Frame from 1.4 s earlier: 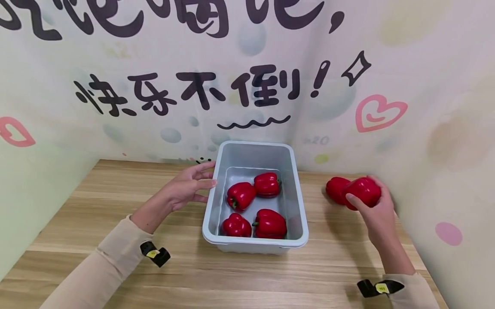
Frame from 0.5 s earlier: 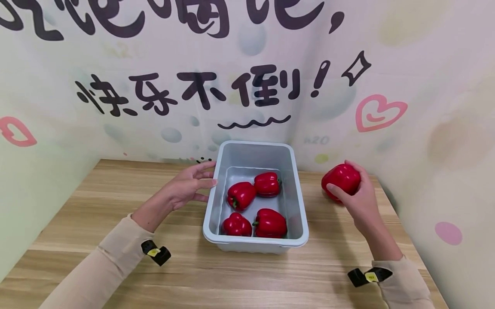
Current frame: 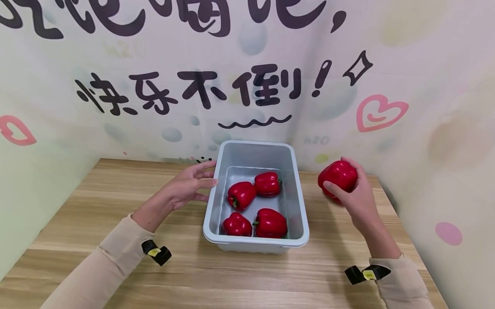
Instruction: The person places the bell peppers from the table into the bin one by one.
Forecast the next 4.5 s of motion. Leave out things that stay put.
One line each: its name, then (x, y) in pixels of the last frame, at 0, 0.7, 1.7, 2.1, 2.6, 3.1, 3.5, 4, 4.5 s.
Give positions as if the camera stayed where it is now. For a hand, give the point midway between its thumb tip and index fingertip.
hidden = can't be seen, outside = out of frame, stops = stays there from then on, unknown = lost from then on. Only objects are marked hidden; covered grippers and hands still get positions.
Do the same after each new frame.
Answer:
red bell pepper: (337, 178) (319, 168) (306, 162) (296, 160) (288, 159) (279, 161) (273, 165) (267, 175) (261, 200)
right hand: (333, 170) (313, 162) (300, 159) (291, 158) (281, 158) (273, 163) (266, 167) (266, 177) (264, 171)

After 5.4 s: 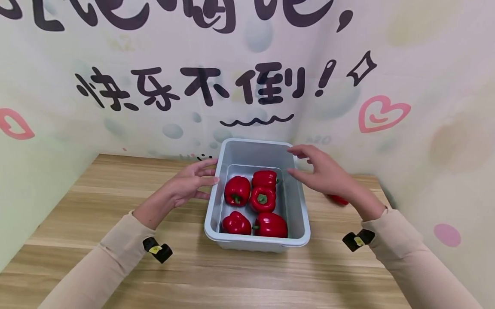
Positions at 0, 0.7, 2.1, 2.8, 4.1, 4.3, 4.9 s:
red bell pepper: (339, 197) (339, 197) (339, 197) (339, 197) (348, 186) (347, 186) (345, 183)
right hand: (288, 163) (305, 166) (342, 190) (355, 197) (343, 184) (340, 184) (337, 180)

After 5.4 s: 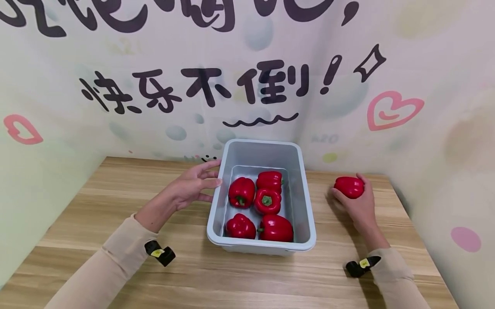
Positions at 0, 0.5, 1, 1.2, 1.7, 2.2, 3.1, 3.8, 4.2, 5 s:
red bell pepper: (350, 187) (350, 187) (351, 182) (349, 180) (345, 174) (343, 167) (327, 152) (307, 146) (291, 143) (272, 148)
right hand: (346, 181) (347, 180) (346, 176) (343, 174) (339, 169) (336, 162) (319, 149) (299, 145) (284, 143) (264, 148)

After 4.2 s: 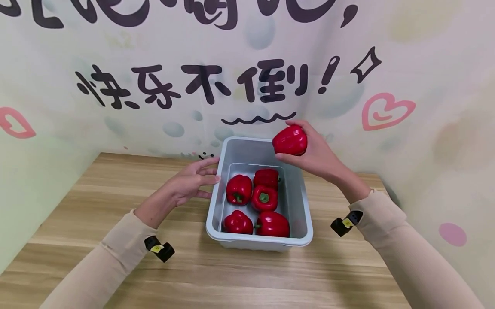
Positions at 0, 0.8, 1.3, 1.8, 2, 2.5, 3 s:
red bell pepper: (290, 142) (271, 146) (262, 145) (249, 160) (245, 173) stops
right hand: (283, 141) (263, 146) (255, 146) (250, 139) (253, 138) (264, 148) (278, 150)

